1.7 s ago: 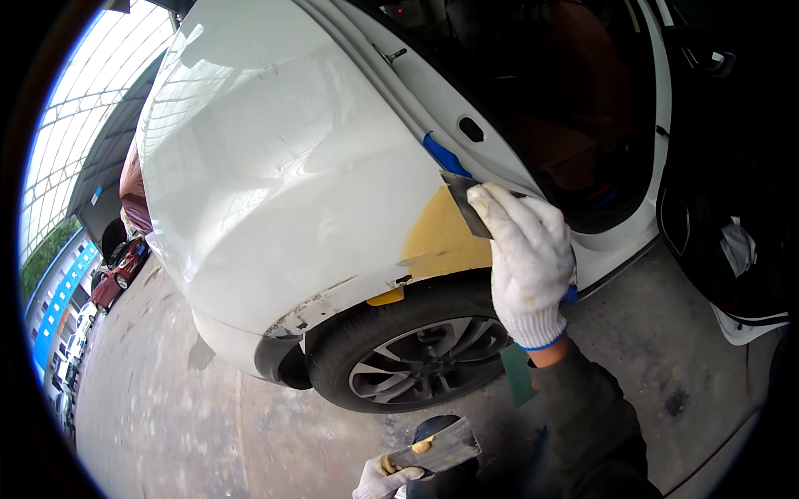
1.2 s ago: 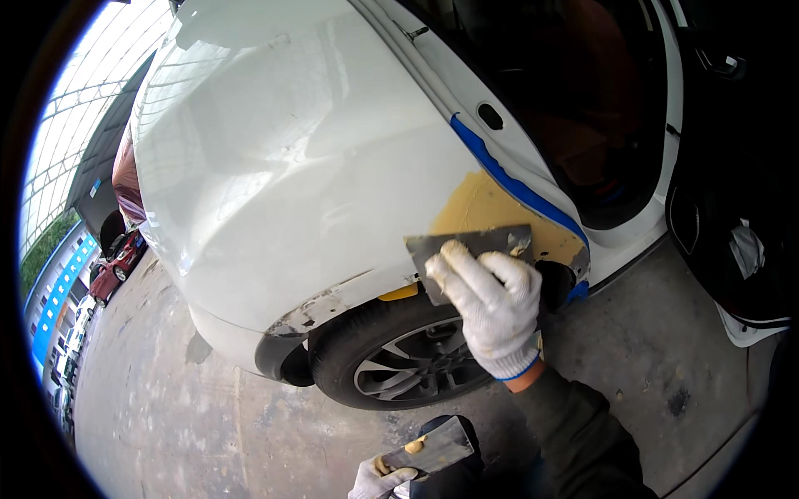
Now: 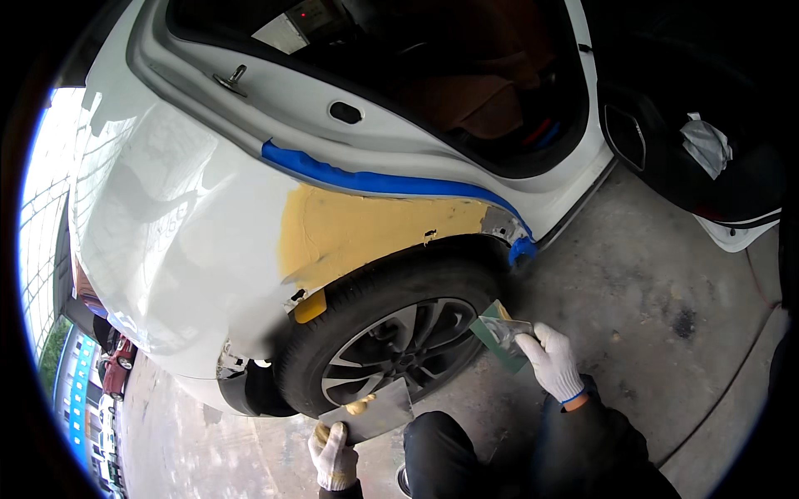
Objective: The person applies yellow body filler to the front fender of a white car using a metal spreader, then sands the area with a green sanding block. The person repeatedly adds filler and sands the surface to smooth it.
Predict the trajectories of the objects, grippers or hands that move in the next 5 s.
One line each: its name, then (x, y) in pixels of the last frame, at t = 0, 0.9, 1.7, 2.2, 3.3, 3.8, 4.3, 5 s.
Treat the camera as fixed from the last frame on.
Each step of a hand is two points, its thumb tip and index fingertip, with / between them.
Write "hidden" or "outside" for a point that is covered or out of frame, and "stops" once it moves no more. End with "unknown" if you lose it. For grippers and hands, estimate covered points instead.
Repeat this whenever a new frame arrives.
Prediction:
dark metal spreader: (507, 334) (455, 372) (460, 258) (456, 257) (538, 269) (508, 263) (485, 260) (425, 274)
silver metal filler plate: (370, 414) (405, 437) (403, 417) (407, 405) (399, 392) (404, 402) (410, 404) (401, 413)
left hand: (332, 425)/(344, 425) (360, 433)/(368, 431) (362, 415)/(373, 401) (366, 403)/(381, 393) (357, 390)/(371, 383) (366, 399)/(376, 388) (369, 403)/(380, 389) (360, 416)/(370, 399)
right hand: (518, 337)/(519, 338) (488, 371)/(487, 361) (481, 278)/(477, 251) (481, 274)/(478, 250) (545, 265)/(538, 255) (519, 248)/(504, 248) (499, 250)/(485, 243) (451, 273)/(429, 256)

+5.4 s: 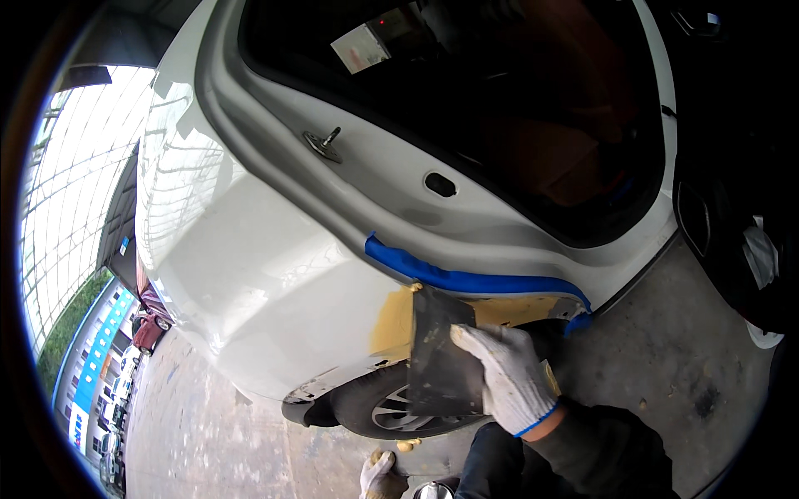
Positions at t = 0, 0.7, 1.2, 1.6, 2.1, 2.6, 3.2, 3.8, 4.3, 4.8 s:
dark metal spreader: (443, 353) (436, 474) (560, 447) (567, 425) (556, 430) (546, 432) (540, 430) (520, 408) (583, 420) (572, 433)
silver metal filler plate: (421, 454) (398, 474) (444, 462) (499, 440) (509, 437) (503, 445) stops
green plastic spreader: (541, 389) (541, 389) (541, 389) (541, 389) (541, 389) (556, 389) (540, 407) (543, 406) (538, 411) (529, 415)
left hand: (391, 450)/(395, 446) (353, 466)/(360, 459) (410, 459)/(413, 441) (466, 423)/(470, 423) (499, 402)/(497, 402) (518, 388)/(515, 388) (496, 413)/(494, 411) (506, 420)/(500, 416) (493, 415)/(491, 411) (482, 420)/(481, 418)
right hand: (463, 340)/(452, 335) (456, 478)/(441, 464) (578, 435)/(568, 436) (578, 423)/(577, 418) (572, 427)/(570, 423) (560, 430)/(558, 431) (552, 424)/(549, 425) (528, 399)/(526, 397) (590, 409)/(587, 410) (577, 422)/(575, 424)

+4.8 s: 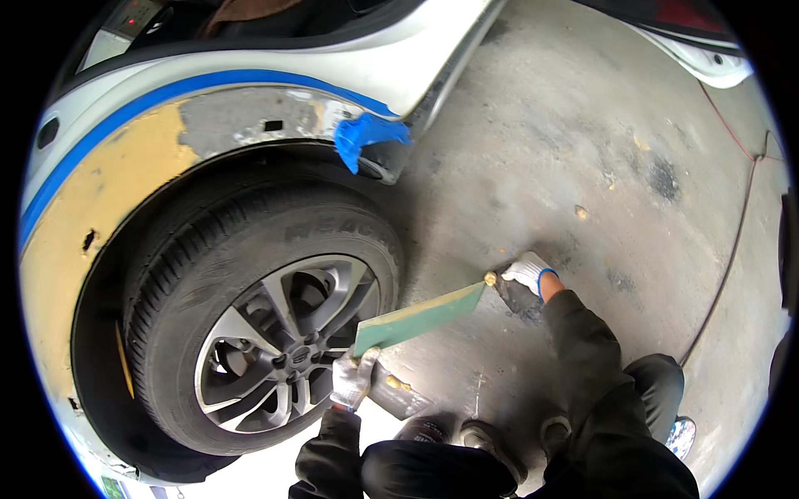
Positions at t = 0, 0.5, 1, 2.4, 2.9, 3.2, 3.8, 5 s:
dark metal spreader: (512, 292) (503, 298) (475, 310) (527, 265) (484, 163) (392, 206) (280, 389) (249, 123)
silver metal filler plate: (397, 395) (397, 395) (397, 395) (362, 375) (408, 374) (378, 394) (249, 427) (326, 474)
green plastic spreader: (418, 319) (421, 322) (416, 272) (432, 256) stops
left hand: (374, 351)/(374, 348) (379, 351)/(377, 345) (393, 286)/(387, 288) (234, 335)/(244, 324) (306, 390)/(303, 334) (300, 411)/(300, 379) (197, 440)/(202, 416) (263, 473)/(264, 457)
right hand: (510, 277)/(509, 279) (498, 287)/(494, 288) (475, 282)/(470, 274) (566, 260)/(513, 245) (584, 140)/(525, 143) (556, 199)/(486, 265) (387, 478)/(340, 410) (251, 182)/(225, 129)

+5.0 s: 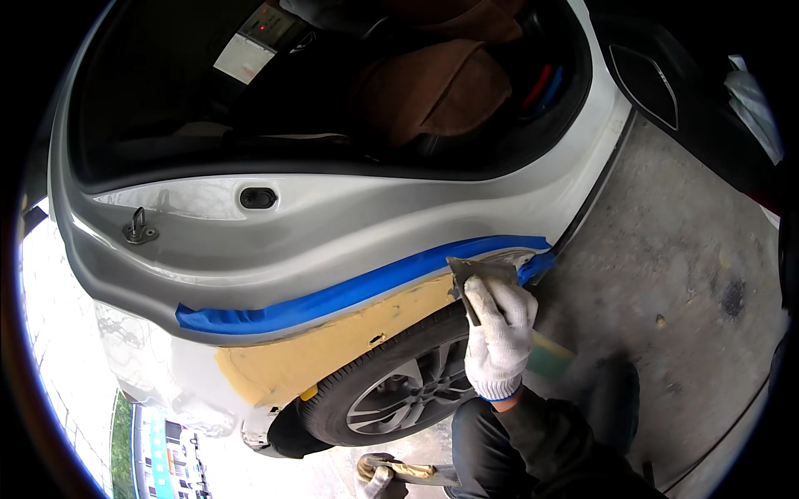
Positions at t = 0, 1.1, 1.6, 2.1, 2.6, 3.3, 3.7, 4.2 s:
dark metal spreader: (481, 281) (533, 372) (510, 404) (530, 350) (485, 283) (476, 277) (484, 302) (485, 304)
silver metal filler plate: (418, 474) (441, 403) (467, 414) (460, 421) (424, 434) stops
left hand: (381, 464)/(381, 454) (397, 419)/(403, 412) (471, 446)/(459, 425) (437, 436)/(436, 429) (396, 441)/(399, 436) stops
right hand: (474, 312)/(471, 287) (543, 368)/(538, 358) (520, 391)/(517, 394) (544, 346)/(534, 332) (469, 316)/(471, 305) (457, 311)/(457, 298) (465, 326)/(469, 320) (471, 326)/(475, 319)

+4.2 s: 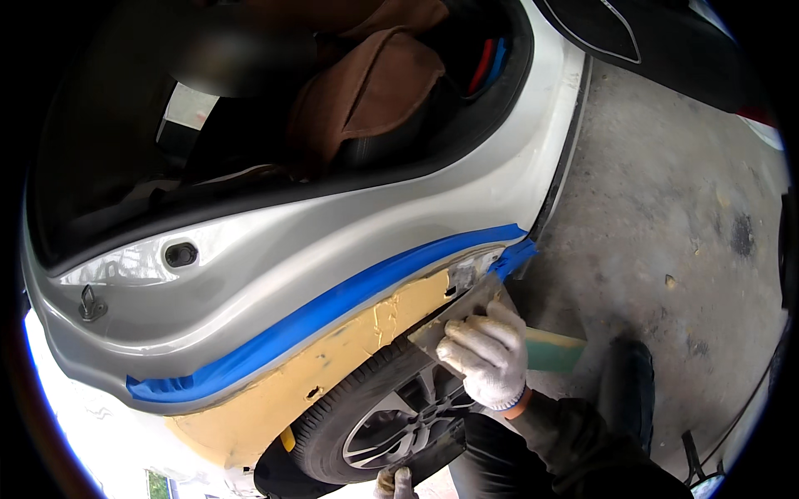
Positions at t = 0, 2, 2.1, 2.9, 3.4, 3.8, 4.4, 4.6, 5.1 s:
dark metal spreader: (454, 321) (538, 403) (520, 433) (495, 410) (496, 286) (489, 297) (475, 274) (457, 311) (489, 271)
silver metal filler plate: (433, 455) (493, 450) (490, 452) (454, 460) (429, 463) (431, 458) (423, 461) stops
left hand: (402, 469)/(403, 463) (455, 454)/(456, 448) (450, 455)/(452, 449) (457, 466)/(447, 454) (400, 474)/(400, 465) (399, 468)/(400, 466) (389, 471)/(386, 457) stops
right hand: (444, 349)/(444, 342) (543, 416)/(527, 408) (535, 432)/(516, 422) (510, 406)/(503, 381) (500, 306)/(509, 271) (481, 326)/(499, 291) (470, 302)/(487, 266) (455, 337)/(472, 301) (479, 315)/(496, 280)

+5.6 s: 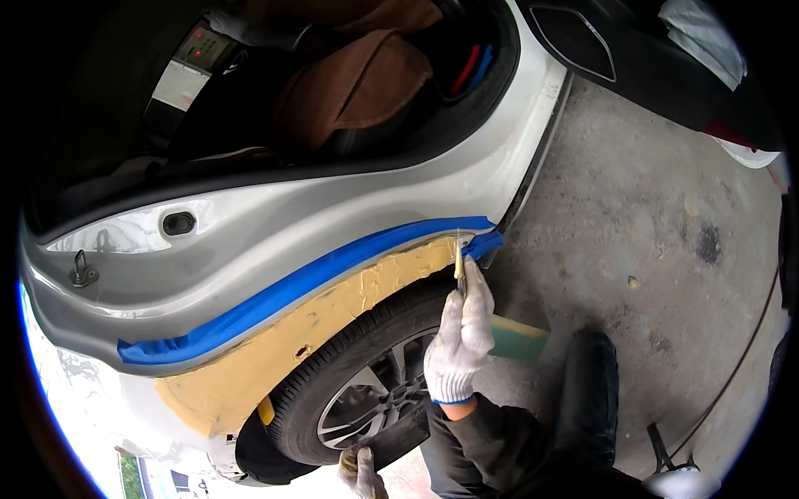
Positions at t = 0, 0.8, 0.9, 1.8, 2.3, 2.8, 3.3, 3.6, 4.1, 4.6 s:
dark metal spreader: (459, 264) (384, 286) (380, 302) (457, 315) (429, 292) (440, 283) (467, 309) (491, 323) (491, 323) (481, 294)
silver metal filler plate: (396, 440) (388, 449) (386, 450) (411, 414) (460, 343) (459, 320) (465, 312) (459, 326) (459, 354) (460, 378)
left hand: (364, 450)/(361, 439) (359, 455)/(361, 449) (356, 456)/(359, 450) (368, 424)/(374, 423) (427, 353)/(437, 353) (428, 329)/(437, 323) (437, 320)/(442, 313) (429, 333)/(435, 325) (420, 353)/(427, 345) (426, 381)/(429, 375)
right hand: (455, 297)/(470, 268) (374, 332)/(373, 294) (370, 343)/(359, 313) (494, 330)/(471, 313) (471, 302)/(437, 291) (478, 295)/(443, 278) (502, 315)/(474, 302) (523, 328)/(494, 318) (525, 327)/(500, 318) (491, 305)/(504, 305)

